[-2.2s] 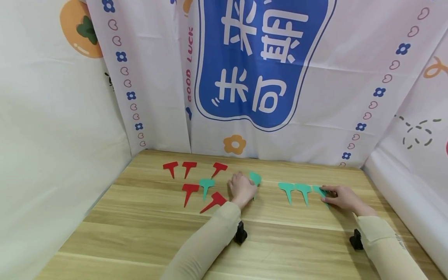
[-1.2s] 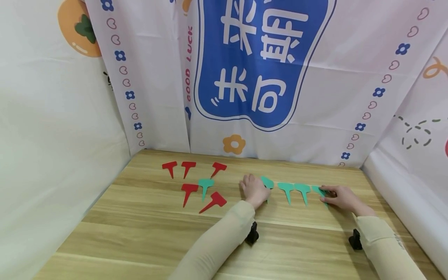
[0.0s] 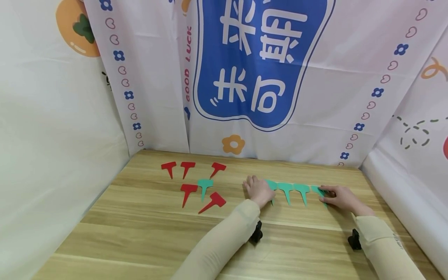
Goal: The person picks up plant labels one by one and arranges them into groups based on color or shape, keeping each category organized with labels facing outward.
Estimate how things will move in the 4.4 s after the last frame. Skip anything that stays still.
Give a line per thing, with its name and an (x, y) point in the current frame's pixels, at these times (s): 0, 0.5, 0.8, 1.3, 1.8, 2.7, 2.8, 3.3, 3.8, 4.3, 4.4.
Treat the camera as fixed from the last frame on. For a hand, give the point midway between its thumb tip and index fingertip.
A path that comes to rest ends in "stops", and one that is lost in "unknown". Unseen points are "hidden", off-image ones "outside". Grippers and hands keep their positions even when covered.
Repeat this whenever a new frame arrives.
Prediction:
left hand: (263, 193) (263, 192) (263, 193) (262, 193) (261, 193) (259, 180) (257, 179) (245, 177) (228, 175) (215, 177) (212, 178)

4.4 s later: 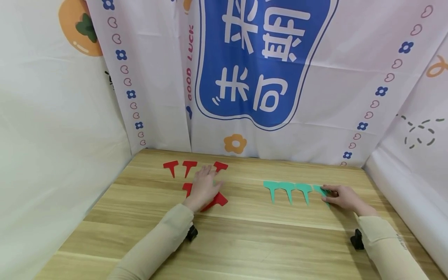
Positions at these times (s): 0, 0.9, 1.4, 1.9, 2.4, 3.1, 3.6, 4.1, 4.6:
left hand: (214, 177) (198, 188) (200, 187) (199, 187) (199, 186) (199, 185) (199, 185) (201, 187) (202, 187)

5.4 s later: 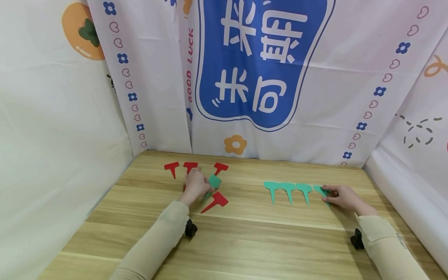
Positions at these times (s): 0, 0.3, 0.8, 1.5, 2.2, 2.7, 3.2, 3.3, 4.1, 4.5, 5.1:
green T-shaped plant label: (214, 184) (220, 182) (232, 183) (244, 185) (253, 185) (256, 185) stops
left hand: (206, 189) (213, 188) (225, 188) (237, 190) (243, 190) (245, 189) stops

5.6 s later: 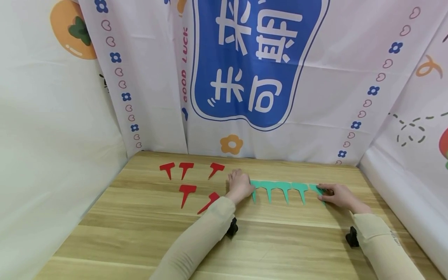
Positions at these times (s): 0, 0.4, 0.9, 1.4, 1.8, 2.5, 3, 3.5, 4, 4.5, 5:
left hand: (244, 188) (243, 180) (233, 181) (219, 185) (209, 189) (202, 201) stops

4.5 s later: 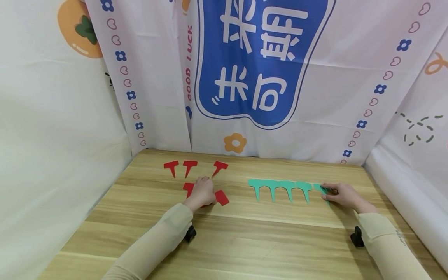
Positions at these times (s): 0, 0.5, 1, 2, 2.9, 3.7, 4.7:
red T-shaped plant label: (221, 198) (221, 198) (222, 198) (223, 199) (223, 199) (223, 199) (235, 202)
left hand: (207, 200) (208, 199) (209, 200) (209, 201) (209, 202) (210, 203) (223, 205)

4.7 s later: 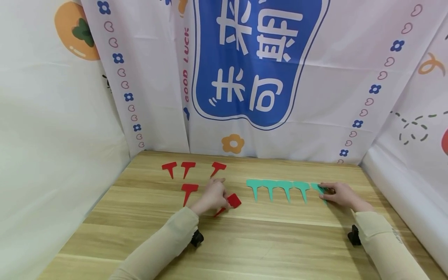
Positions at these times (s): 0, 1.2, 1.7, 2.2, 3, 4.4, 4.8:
red T-shaped plant label: (232, 202) (282, 209) (298, 210) (311, 211) (323, 211) (330, 214) (331, 215)
left hand: (221, 205) (270, 213) (287, 214) (298, 214) (310, 214) (317, 214) (318, 215)

